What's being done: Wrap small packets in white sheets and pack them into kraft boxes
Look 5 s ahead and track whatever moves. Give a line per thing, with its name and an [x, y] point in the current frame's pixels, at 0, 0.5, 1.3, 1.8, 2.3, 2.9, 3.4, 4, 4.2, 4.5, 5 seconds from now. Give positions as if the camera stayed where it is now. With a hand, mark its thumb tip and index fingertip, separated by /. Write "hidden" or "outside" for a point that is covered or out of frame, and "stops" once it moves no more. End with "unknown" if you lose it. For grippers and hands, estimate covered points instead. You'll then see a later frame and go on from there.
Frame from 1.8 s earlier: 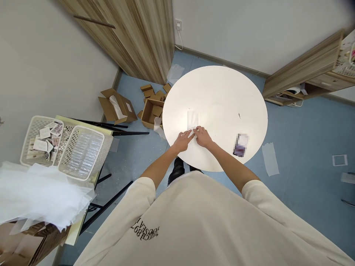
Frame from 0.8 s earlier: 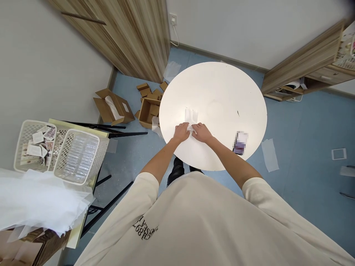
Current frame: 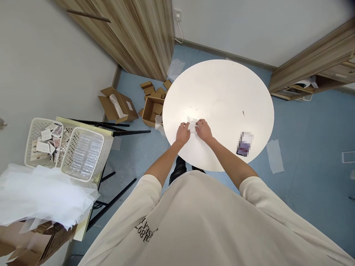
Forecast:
packet wrapped in white sheet: [192, 123] [193, 124] [188, 103] stops
left hand: [189, 131]/[189, 124] [187, 137]/[192, 129] [180, 123]/[183, 112] [180, 123]/[182, 113] [179, 135]/[176, 125] [122, 163]/[115, 153] [95, 160]/[94, 151] [96, 151]/[94, 142] stops
right hand: [197, 127]/[196, 124] [197, 134]/[195, 128] [191, 108]/[191, 102] [188, 105]/[190, 100] [191, 125]/[188, 122] [127, 150]/[125, 148] [94, 147]/[95, 142] [94, 141]/[91, 137] [88, 141]/[91, 140] [88, 141]/[92, 141] [83, 139]/[82, 137]

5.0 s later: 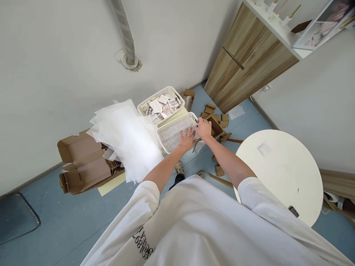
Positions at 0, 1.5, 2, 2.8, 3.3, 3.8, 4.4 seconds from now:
small clear plastic case: [195, 131] [224, 141] [256, 173] [257, 181] stops
left hand: [196, 140]/[197, 131] [226, 150]/[230, 138] [262, 175]/[264, 174] [262, 183]/[261, 182] [263, 189]/[264, 183] [264, 188]/[266, 180] [267, 189]/[267, 176]
right hand: [198, 125]/[197, 123] [233, 145]/[233, 141] [270, 183]/[268, 178] [265, 190]/[260, 186] [267, 194]/[266, 184] [264, 191]/[263, 184] [268, 191]/[264, 183]

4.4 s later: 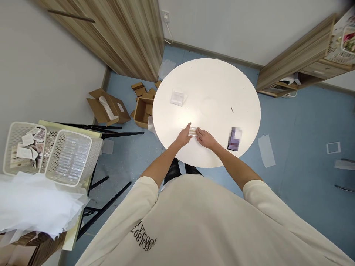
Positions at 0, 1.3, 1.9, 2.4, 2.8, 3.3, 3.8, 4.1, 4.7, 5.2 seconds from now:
left hand: [195, 137]/[191, 124] [191, 136]/[189, 123] [187, 135]/[184, 123] [177, 138]/[176, 129] [150, 148]/[148, 140] [91, 162]/[88, 154] [36, 171]/[30, 163] [35, 168]/[29, 161] [32, 167]/[33, 159] [25, 155]/[21, 146]
right hand: [197, 137]/[195, 131] [200, 125]/[199, 121] [201, 126]/[198, 122] [194, 127]/[190, 124] [162, 134]/[159, 132] [90, 153]/[90, 151] [34, 157]/[38, 152] [30, 152]/[34, 149] [31, 151]/[33, 147] [29, 141]/[33, 139]

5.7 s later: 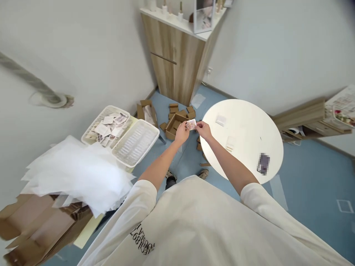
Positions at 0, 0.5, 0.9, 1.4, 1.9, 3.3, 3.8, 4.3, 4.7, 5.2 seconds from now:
small card of press-on nails: [191, 125] [231, 145] [235, 149] [233, 148] [233, 148] hidden hidden hidden hidden hidden
left hand: [188, 129]/[188, 122] [226, 147]/[227, 141] [229, 149]/[229, 144] [228, 151]/[227, 145] [228, 145]/[228, 140] [230, 146]/[230, 144] [228, 150]/[230, 147] [228, 152]/[230, 147] [226, 150]/[227, 143] [206, 150]/[205, 143]
right hand: [196, 127]/[196, 126] [236, 147]/[234, 143] [238, 150]/[239, 151] [234, 152]/[235, 152] [240, 146]/[238, 144] [238, 148]/[236, 147] [234, 149]/[235, 147] [233, 149]/[235, 146] [236, 146]/[236, 144] [214, 142]/[212, 141]

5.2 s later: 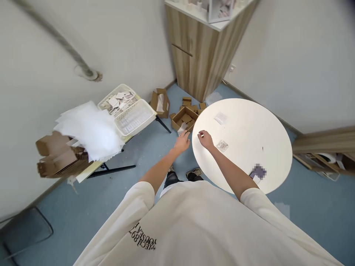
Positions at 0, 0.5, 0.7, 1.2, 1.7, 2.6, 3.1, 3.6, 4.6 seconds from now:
small clear plastic case: [222, 146] [222, 146] [222, 146] [222, 146] [222, 146] [222, 146] [222, 146] [222, 146] [234, 148]
thin white wrapping sheet: hidden hidden hidden [88, 130] [85, 129] [163, 124] [205, 136] [204, 130] [211, 135]
left hand: [188, 140]/[190, 133] [139, 141]/[142, 134] [120, 143]/[124, 134] [106, 147]/[108, 138] [105, 143]/[105, 135] [169, 132]/[172, 124] [203, 144]/[205, 138] [204, 142]/[208, 138] [206, 141]/[210, 137]
right hand: [199, 135]/[199, 134] [148, 135]/[147, 135] [131, 140]/[130, 140] [115, 142]/[116, 141] [111, 134]/[105, 132] [190, 131]/[188, 125] [225, 143]/[223, 137] [231, 139]/[229, 138] [231, 152]/[237, 148]

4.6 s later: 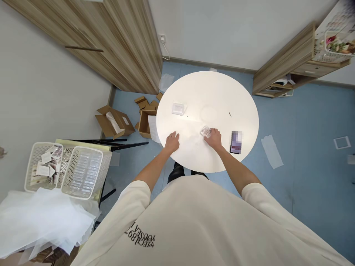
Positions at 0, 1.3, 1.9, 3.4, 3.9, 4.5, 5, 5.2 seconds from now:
small clear plastic case: [206, 132] [197, 129] [198, 133] [198, 138] [203, 135] [202, 132] stops
thin white wrapping sheet: [179, 133] [181, 134] [182, 131] [183, 128] [199, 118] stops
left hand: [177, 142]/[179, 135] [190, 142]/[193, 134] [196, 140]/[196, 131] [197, 143]/[198, 135] [201, 141]/[205, 133] [199, 139]/[204, 131] [196, 148]/[197, 141] [194, 144]/[195, 143]
right hand: [205, 137]/[209, 129] [202, 134]/[203, 126] [204, 135]/[203, 130] [204, 131]/[201, 131] [213, 136]/[213, 136] [208, 148]/[205, 141] [207, 146]/[206, 144] [208, 147]/[207, 146]

